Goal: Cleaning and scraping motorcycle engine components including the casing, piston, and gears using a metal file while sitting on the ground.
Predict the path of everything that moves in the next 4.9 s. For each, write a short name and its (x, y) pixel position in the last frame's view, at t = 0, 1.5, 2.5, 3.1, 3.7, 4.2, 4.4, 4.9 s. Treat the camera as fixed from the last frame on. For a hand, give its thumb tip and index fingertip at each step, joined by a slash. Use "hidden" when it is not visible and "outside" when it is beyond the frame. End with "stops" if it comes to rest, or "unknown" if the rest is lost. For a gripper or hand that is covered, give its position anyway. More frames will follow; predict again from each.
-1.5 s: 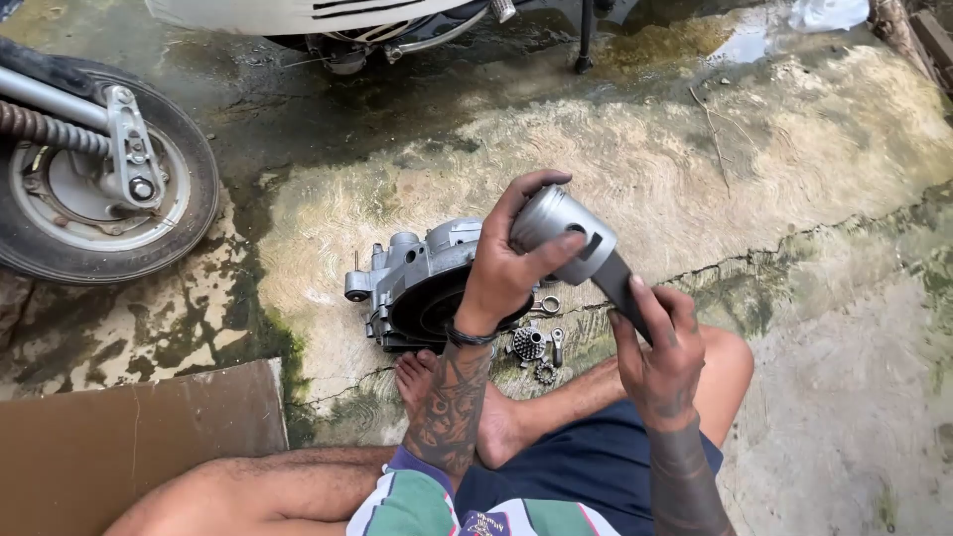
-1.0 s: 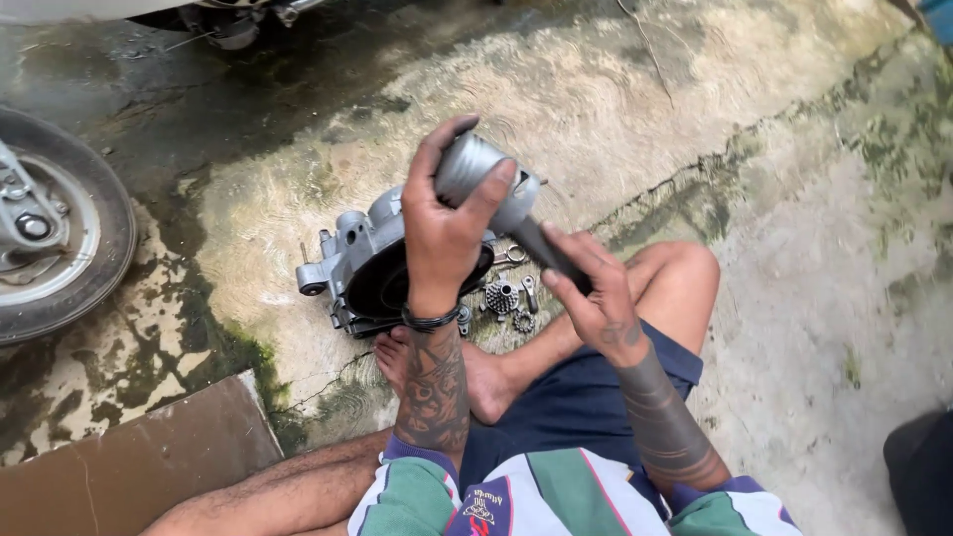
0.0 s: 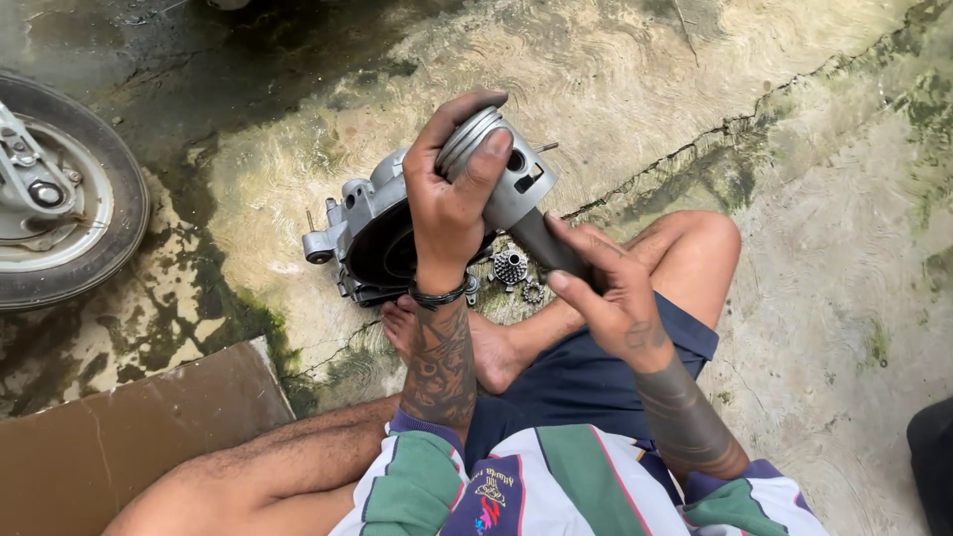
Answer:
silver piston: (497, 168) (544, 197) (489, 190) (482, 170) (488, 181) (497, 185) (513, 191) (431, 170)
flat dark metal file: (566, 264) (597, 271) (567, 280) (578, 255) (565, 265) (562, 277) (569, 271) (575, 267)
left hand: (506, 143)/(500, 98) (580, 178)/(558, 131) (512, 152)/(503, 117) (496, 136)/(486, 102) (499, 153)/(504, 123) (514, 148)/(516, 115) (538, 172)/(531, 119) (388, 146)/(412, 80)
right hand: (556, 283)/(545, 224) (567, 268)/(571, 237) (541, 285)/(552, 235) (552, 255)/(564, 205) (549, 263)/(546, 211) (534, 285)/(537, 228) (527, 265)/(539, 218) (583, 294)/(574, 236)

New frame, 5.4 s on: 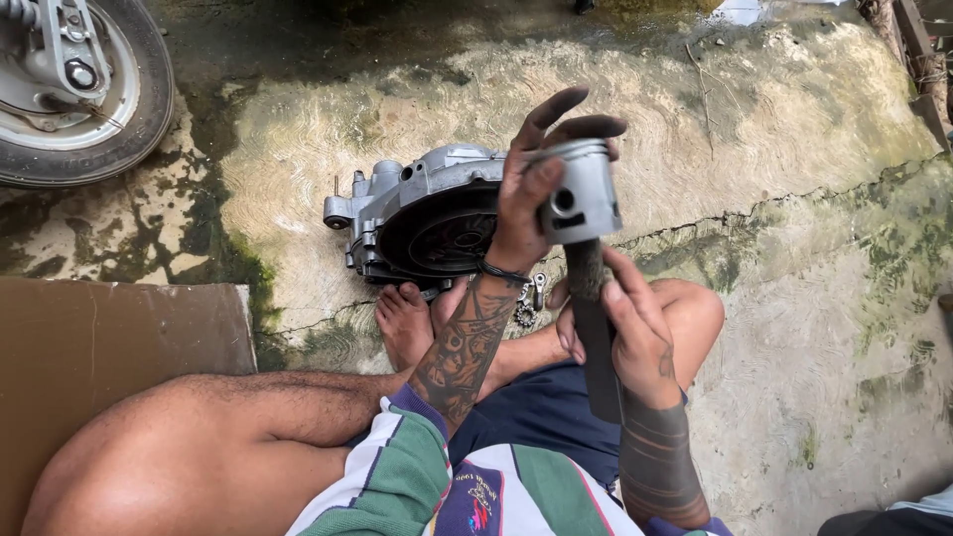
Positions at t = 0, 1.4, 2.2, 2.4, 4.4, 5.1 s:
silver piston: (576, 191) (626, 172) (605, 263) (586, 254) (557, 270) (557, 270)
flat dark metal file: (593, 320) (786, 264) (652, 259) (637, 258) hidden (636, 222)
stepped gear cluster with lugged plate: (518, 282) (518, 282) (518, 282) (518, 282) (590, 223) (566, 144)
left hand: (567, 167)/(578, 91) (613, 146)/(611, 124) (595, 283)/(620, 250) (570, 272)/(601, 241) (562, 221)/(551, 207) (550, 171)/(505, 106)
right hand: (611, 288)/(595, 240) (786, 276)/(765, 258) unknown

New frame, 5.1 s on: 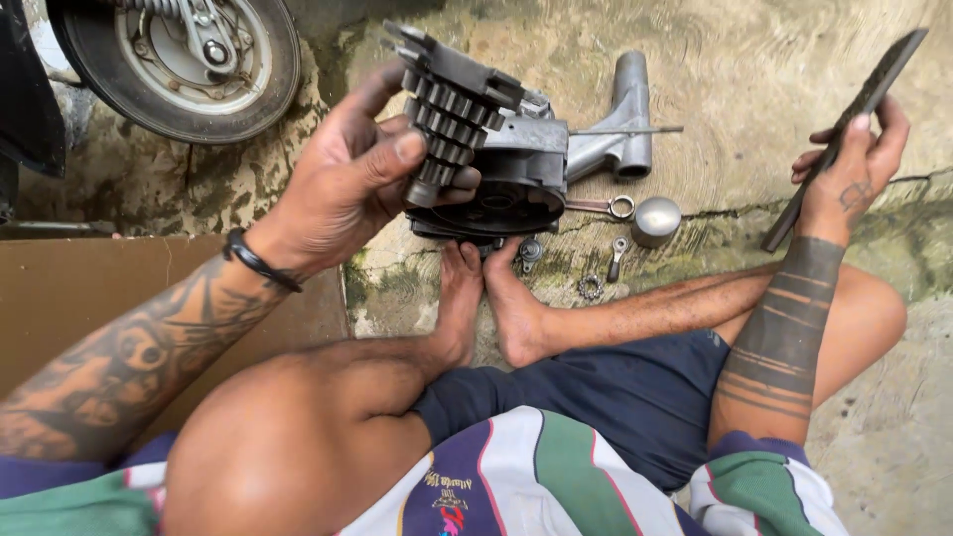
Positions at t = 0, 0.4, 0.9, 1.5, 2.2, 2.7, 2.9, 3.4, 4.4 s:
flat dark metal file: (843, 137) (851, 157) (842, 132) (831, 141) (574, 160) (444, 212) (577, 70) outside (500, 12)
stepped gear cluster with lugged plate: (450, 107) (417, 81) (415, 93) (438, 148) (439, 166) (446, 168) (453, 170) (449, 164) (495, 155)
left hand: (408, 153)/(417, 64) (426, 134)/(390, 34) (460, 160)/(398, 74) (473, 201)/(389, 72) (453, 209)/(455, 120) (465, 185)/(459, 130) (466, 193)/(464, 134) (477, 194)/(464, 155) (497, 194)/(495, 168)
right hand: (870, 123)/(880, 94) (876, 136)/(891, 109) (858, 108)/(873, 81) (843, 127)/(876, 81) (568, 202)/(585, 106) (429, 251)/(402, 201) (544, 115)/(528, 64) (559, 38)/outside (476, 87)/(424, 57)

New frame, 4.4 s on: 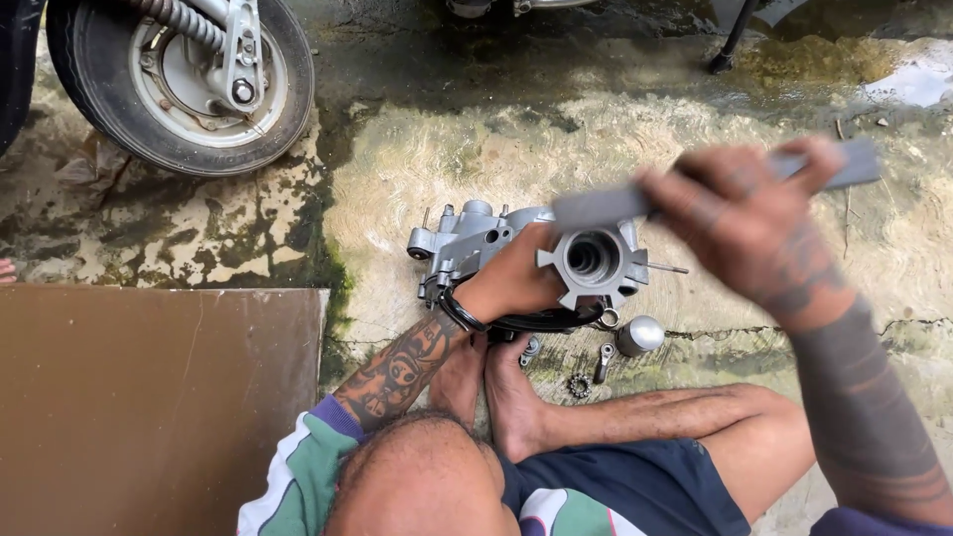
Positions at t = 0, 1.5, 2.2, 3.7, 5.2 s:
flat dark metal file: (718, 188) (702, 241) (723, 251) (702, 263) (719, 184)
left hand: (570, 289)/(577, 268) (577, 296)/(601, 248) (578, 294)/(594, 255) (578, 289)/(582, 261) (573, 297)/(591, 254)
right hand: (648, 219)/(633, 188) (643, 250)/(632, 226) (662, 254)/(658, 233) (637, 272)/(635, 245) (645, 199)/(633, 176)

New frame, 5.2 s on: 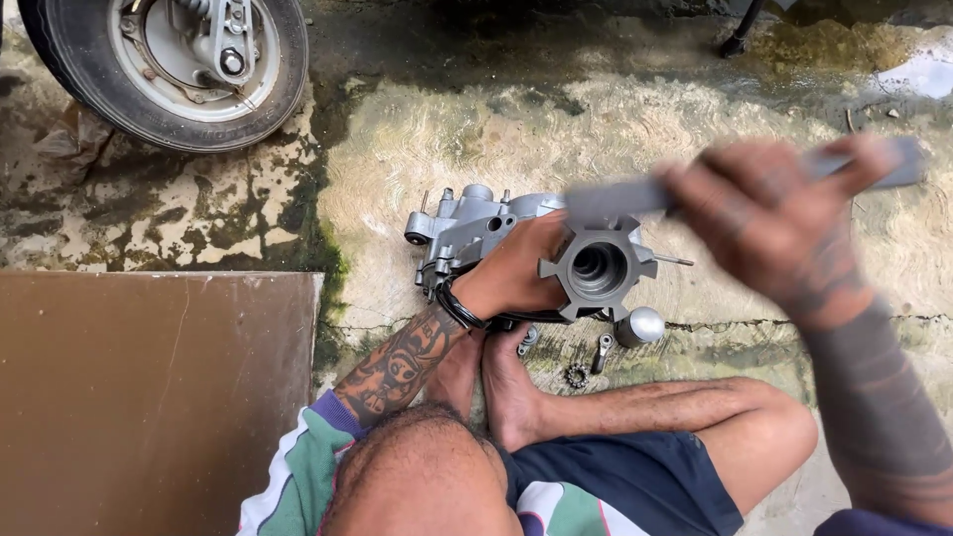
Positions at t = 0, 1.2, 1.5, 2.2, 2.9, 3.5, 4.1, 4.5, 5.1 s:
flat dark metal file: (742, 183) (763, 214) (807, 179) (808, 223) (815, 247) (812, 235) (742, 290) (828, 241) (718, 319)
right hand: (661, 196)/(651, 172) (693, 215)/(690, 185) (721, 199)/(728, 163) (716, 225)/(728, 200) (739, 243)/(752, 220) (724, 257)/(731, 222) (686, 298)/(680, 268) (749, 259)/(763, 222) (668, 318)/(663, 288)

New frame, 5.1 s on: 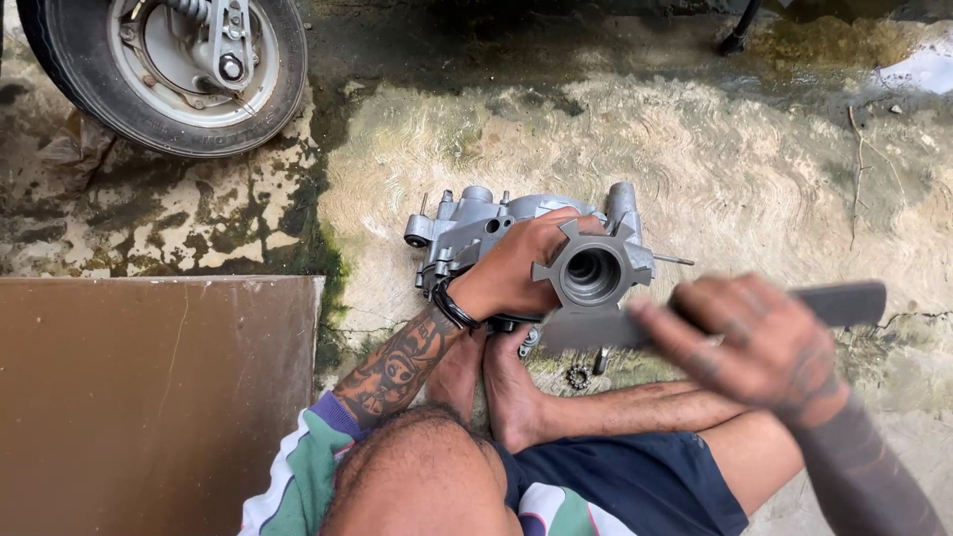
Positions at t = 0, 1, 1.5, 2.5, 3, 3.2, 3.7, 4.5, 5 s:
flat dark metal file: (715, 316) (712, 310) (794, 197) (738, 249) (794, 245) (737, 270) (790, 255) (723, 323) (795, 280)
right hand: (665, 315)/(659, 285) (652, 304)/(646, 267) (710, 207)/(719, 178) (667, 254)/(667, 221) (710, 241)/(723, 207) (676, 275)/(676, 243) (718, 254)/(732, 220) (679, 317)/(681, 289) (732, 279)/(747, 245)

